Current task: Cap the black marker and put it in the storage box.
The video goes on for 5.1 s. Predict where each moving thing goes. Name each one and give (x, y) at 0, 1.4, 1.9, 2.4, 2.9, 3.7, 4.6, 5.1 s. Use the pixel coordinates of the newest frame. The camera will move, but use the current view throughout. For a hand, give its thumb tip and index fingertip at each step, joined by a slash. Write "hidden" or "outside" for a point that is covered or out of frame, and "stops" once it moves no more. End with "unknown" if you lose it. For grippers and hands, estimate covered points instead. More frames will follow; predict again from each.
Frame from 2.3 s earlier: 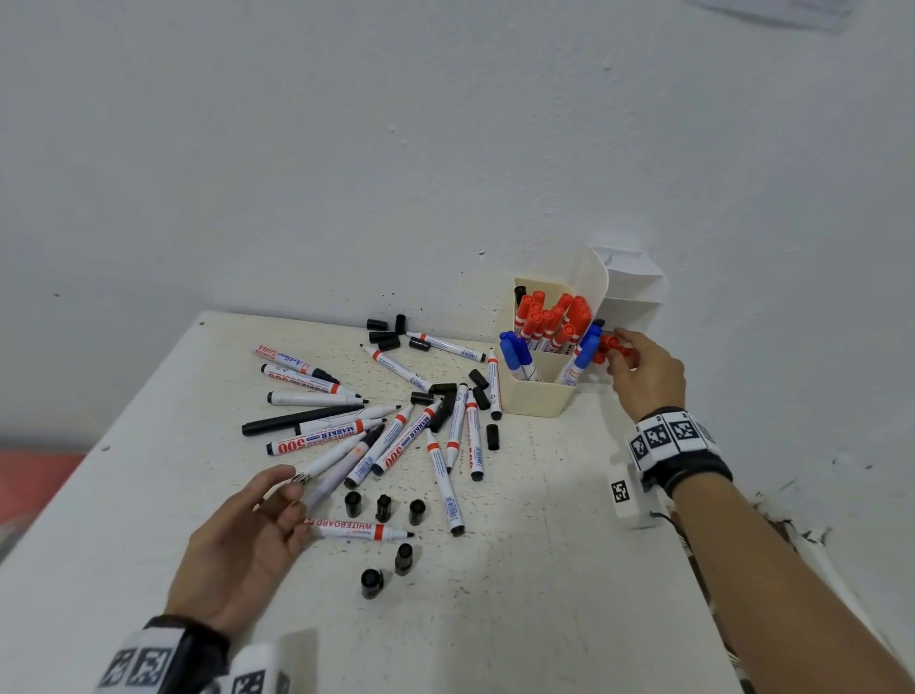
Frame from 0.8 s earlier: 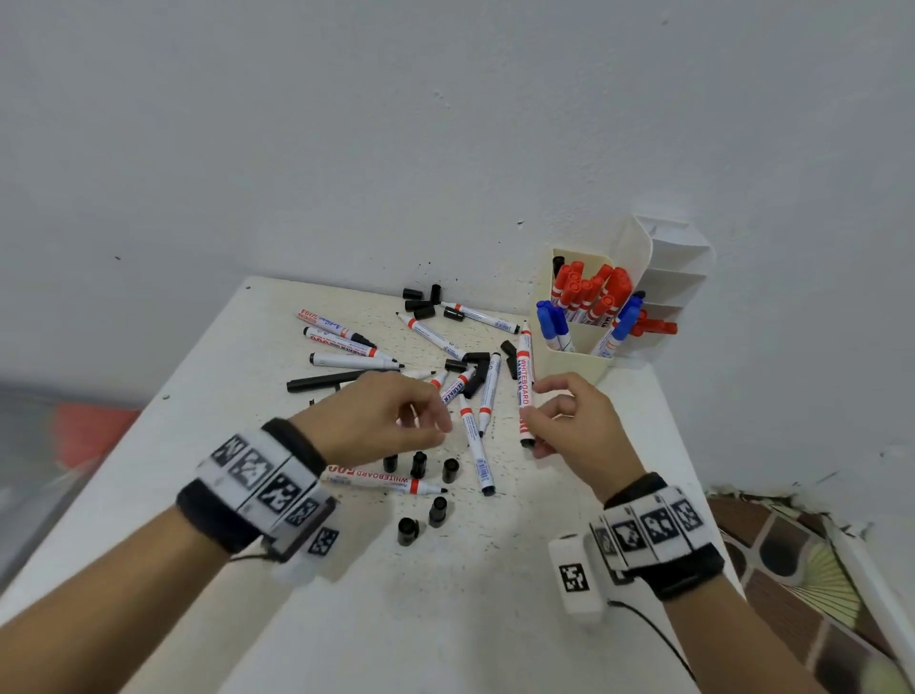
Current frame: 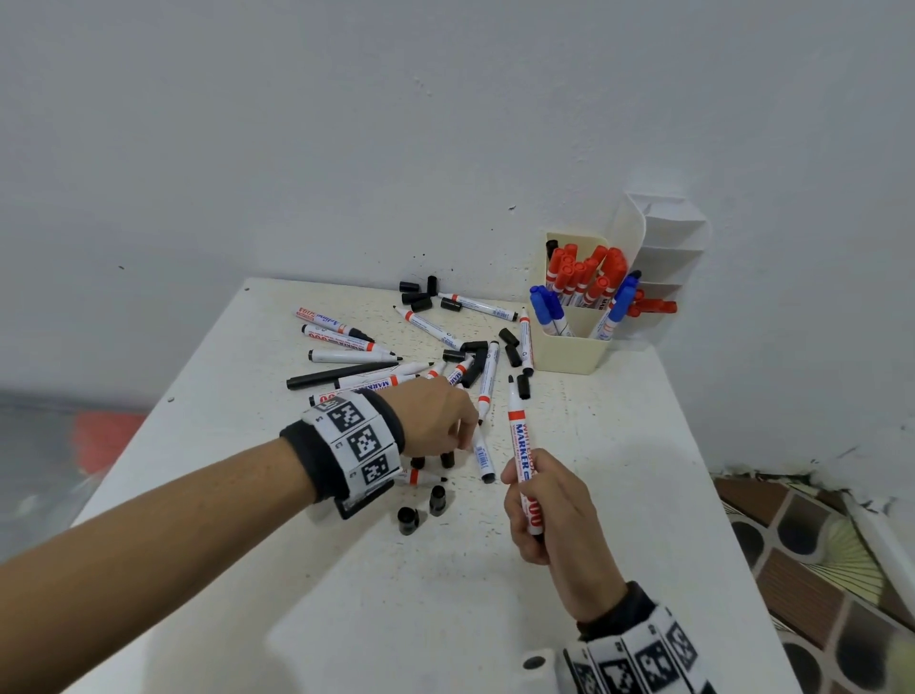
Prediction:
white marker with black tip: (523, 458) (495, 428) (514, 413) (613, 194) hidden hidden hidden hidden
white marker with black tip: (482, 452) (482, 452) (482, 452) (482, 452) (482, 452) (480, 418) (476, 458) (462, 446)
black marker cap: (448, 458) (483, 384) (531, 346) (641, 158) hidden hidden hidden hidden
black marker cap: (388, 451) (388, 451) (388, 451) (388, 451) (388, 451) (388, 451) (394, 406) (416, 387)
left hand: (456, 436)/(463, 446) (478, 370)/(479, 368) (389, 354)/(404, 351) (307, 421)/(331, 410) (311, 433)/(340, 413) (315, 419)/(340, 405) (386, 394)/(394, 389) (400, 382)/(404, 367)
right hand: (523, 486)/(506, 484) (501, 447)/(471, 441) (507, 402)/(525, 334) (626, 180)/(645, 142) (588, 235)/(583, 245) (482, 443)/(487, 427) (484, 455)/(470, 461) (474, 454)/(458, 450)

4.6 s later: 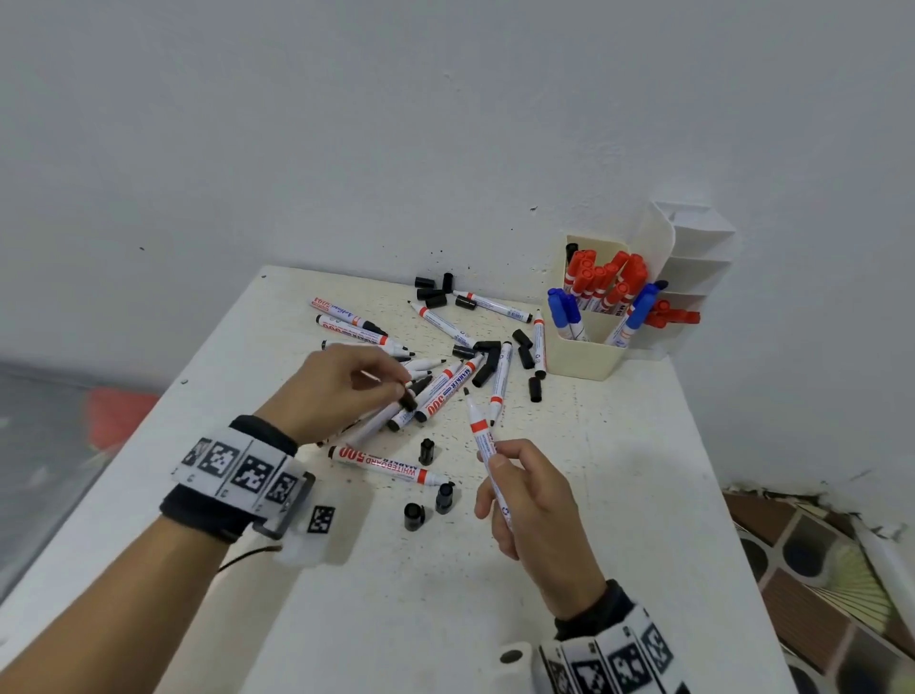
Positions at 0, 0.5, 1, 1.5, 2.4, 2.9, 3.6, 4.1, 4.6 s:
white marker with black tip: (489, 458) (476, 445) (465, 446) (589, 317) hidden hidden hidden hidden hidden
white marker with black tip: (500, 382) (500, 382) (500, 382) (500, 382) (500, 382) (500, 382) (496, 362) (511, 479) (461, 484)
black marker cap: (407, 401) (431, 383) (443, 406) (622, 255) hidden hidden hidden hidden hidden
black marker cap: (413, 515) (413, 515) (413, 515) (413, 515) (413, 515) (413, 515) (413, 515) (414, 512) (425, 418)
left hand: (400, 389)/(408, 384) (415, 378)/(420, 362) (433, 398)/(430, 398) (339, 400)/(357, 405) (330, 418)/(344, 430) (329, 419)/(344, 430) (386, 428)/(378, 432) (429, 527)/(415, 503) (411, 414)/(415, 399)
right hand: (496, 456)/(481, 461) (487, 455)/(470, 449) (471, 451)/(459, 455) (586, 309)/(636, 227) (619, 243)/(612, 246) (533, 281)/(519, 284) (503, 366)/(497, 359) (507, 439)/(490, 436) (467, 492)/(449, 473)

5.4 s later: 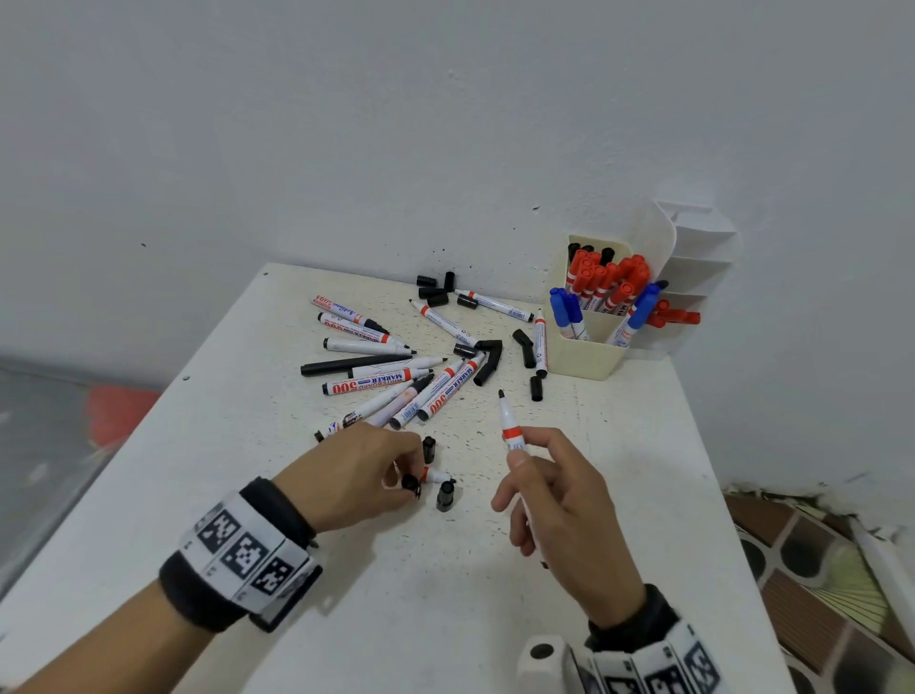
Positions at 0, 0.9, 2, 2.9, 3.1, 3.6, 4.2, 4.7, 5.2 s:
white marker with black tip: (518, 458) (499, 462) (521, 447) (485, 462) (481, 462) (474, 450) (500, 458) (519, 448) (537, 432)
black marker cap: (446, 495) (444, 398) (462, 443) stops
black marker cap: (427, 449) (427, 449) (427, 449) (435, 403) (445, 408) (453, 413) (434, 412) (436, 444) (459, 435)
left hand: (414, 492)/(416, 479) (419, 380)/(431, 378) (469, 431)/(472, 426) (423, 392)/(430, 382) (436, 398)/(443, 385) (443, 400)/(448, 390) (428, 401)/(426, 396) (444, 441)/(438, 430) (467, 340)/(471, 337)
right hand: (514, 453)/(501, 449) (499, 474)/(486, 462) (519, 455)/(513, 467) (489, 470)/(472, 473) (484, 471)/(467, 474) (475, 456)/(459, 460) (511, 472)/(497, 487) (526, 465)/(514, 472) (542, 451)/(528, 454)

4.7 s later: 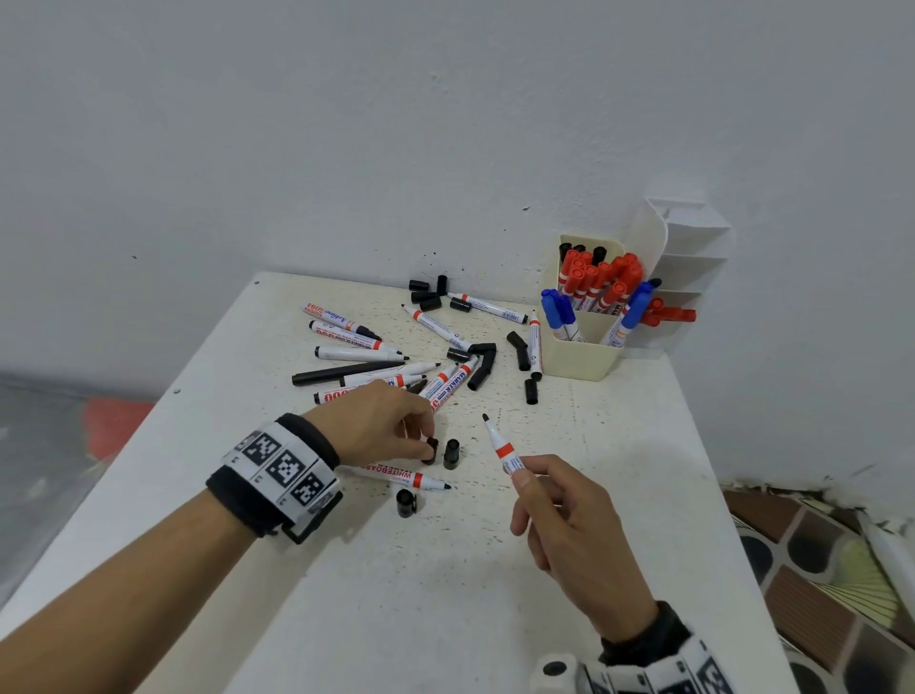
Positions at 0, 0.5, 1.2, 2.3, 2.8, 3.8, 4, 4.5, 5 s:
white marker with black tip: (509, 456) (526, 441) (511, 429) (464, 429) (517, 457) (609, 229) hidden hidden hidden
white marker with black tip: (452, 384) (452, 384) (452, 384) (452, 384) (452, 384) (452, 384) (452, 384) (452, 384) (441, 404)
black marker cap: (430, 451) (454, 441) stops
black marker cap: (457, 355) (463, 355) (457, 339) (445, 394) (495, 374) (628, 198) (598, 251) hidden hidden
left hand: (437, 448)/(431, 437) (460, 345)/(464, 341) (452, 344)/(456, 326) (448, 381)/(445, 382) (376, 372)/(401, 374) (306, 427)/(344, 409) (305, 426)/(344, 409) (308, 426)/(346, 411) (312, 422)/(347, 407)
right hand: (518, 473)/(505, 481) (533, 458)/(519, 462) (515, 444)/(500, 440) (464, 431)/(456, 447) (515, 405)/(481, 354) (620, 201)/(635, 187) (616, 231)/(614, 230) (465, 303)/(461, 309) (436, 374)/(447, 380)

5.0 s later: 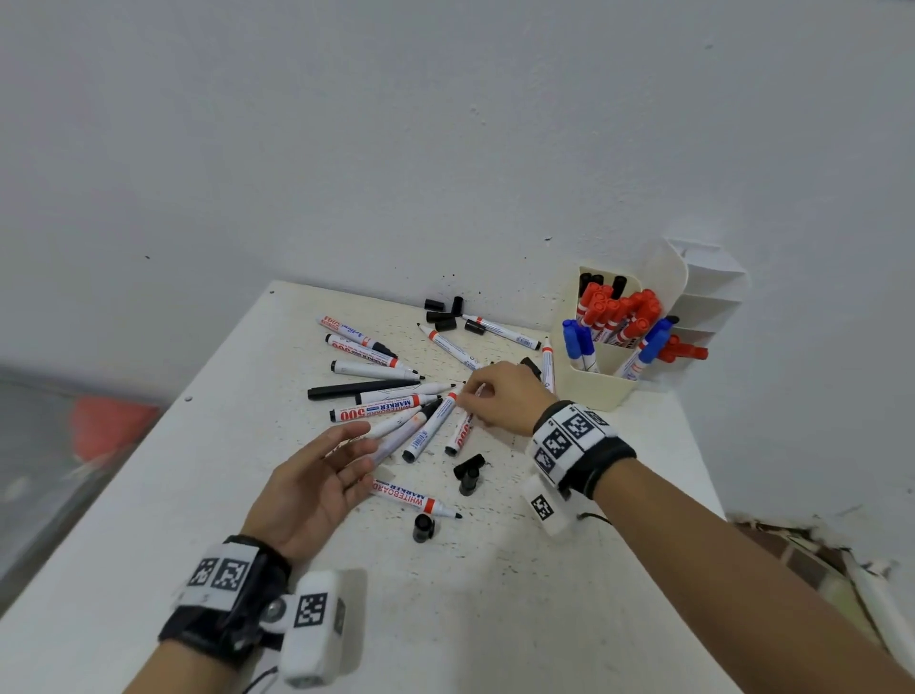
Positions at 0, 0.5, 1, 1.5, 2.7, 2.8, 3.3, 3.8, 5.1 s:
white marker with black tip: (463, 428) (572, 421) (562, 459) (541, 448) (519, 444) (515, 440) (558, 424) (647, 282) hidden
black marker cap: (493, 403) (493, 403) (496, 387) (500, 364) (506, 410) (502, 407) (566, 390) (693, 234) hidden
left hand: (343, 440)/(370, 426) (494, 393)/(487, 397) (506, 415)/(502, 395) (504, 351)/(496, 350) (497, 389)/(487, 400) (492, 390)/(483, 401) (414, 412)/(411, 420) (339, 447)/(366, 452) (341, 459)/(365, 458)
right hand: (455, 396)/(464, 403) (571, 418)/(573, 406) (559, 457)/(546, 463) (542, 458)/(528, 439) (512, 448)/(498, 440) (509, 444)/(493, 438) (551, 426)/(553, 412) (653, 267)/(711, 203) (467, 369)/(459, 378)

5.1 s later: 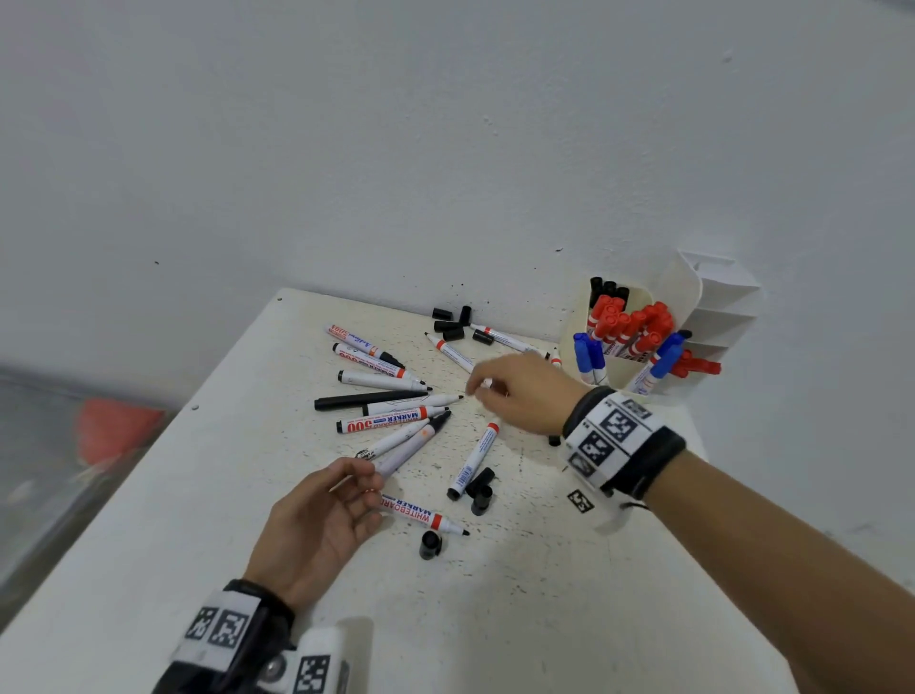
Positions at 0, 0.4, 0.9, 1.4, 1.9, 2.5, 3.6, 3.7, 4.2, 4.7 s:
white marker with black tip: (473, 459) (473, 438) (619, 460) (672, 556) (651, 510) (592, 492) (603, 538) (606, 535) (656, 518) (666, 515)
black marker cap: (540, 406) (540, 406) (540, 406) (534, 395) (522, 379) (531, 433) (453, 487) stops
black marker cap: (553, 439) (553, 439) (553, 439) (553, 439) (553, 439) (553, 439) (553, 439) (553, 439) (553, 439) (553, 397)
left hand: (349, 474)/(372, 472) (350, 475)/(374, 471) (477, 425)/(472, 429) (539, 406)/(543, 406) (522, 395)/(529, 377) (529, 450)/(516, 423) (459, 500)/(466, 482) (452, 496)/(466, 477) (542, 414)/(574, 420) (554, 407)/(562, 393)
right hand: (477, 382)/(468, 391) (477, 397)/(476, 401) (599, 439)/(598, 434) (616, 527)/(599, 524) (582, 517)/(597, 470) (545, 508)/(534, 460) (570, 546)/(564, 518) (574, 546)/(569, 516) (606, 539)/(605, 508) (608, 537)/(606, 504)

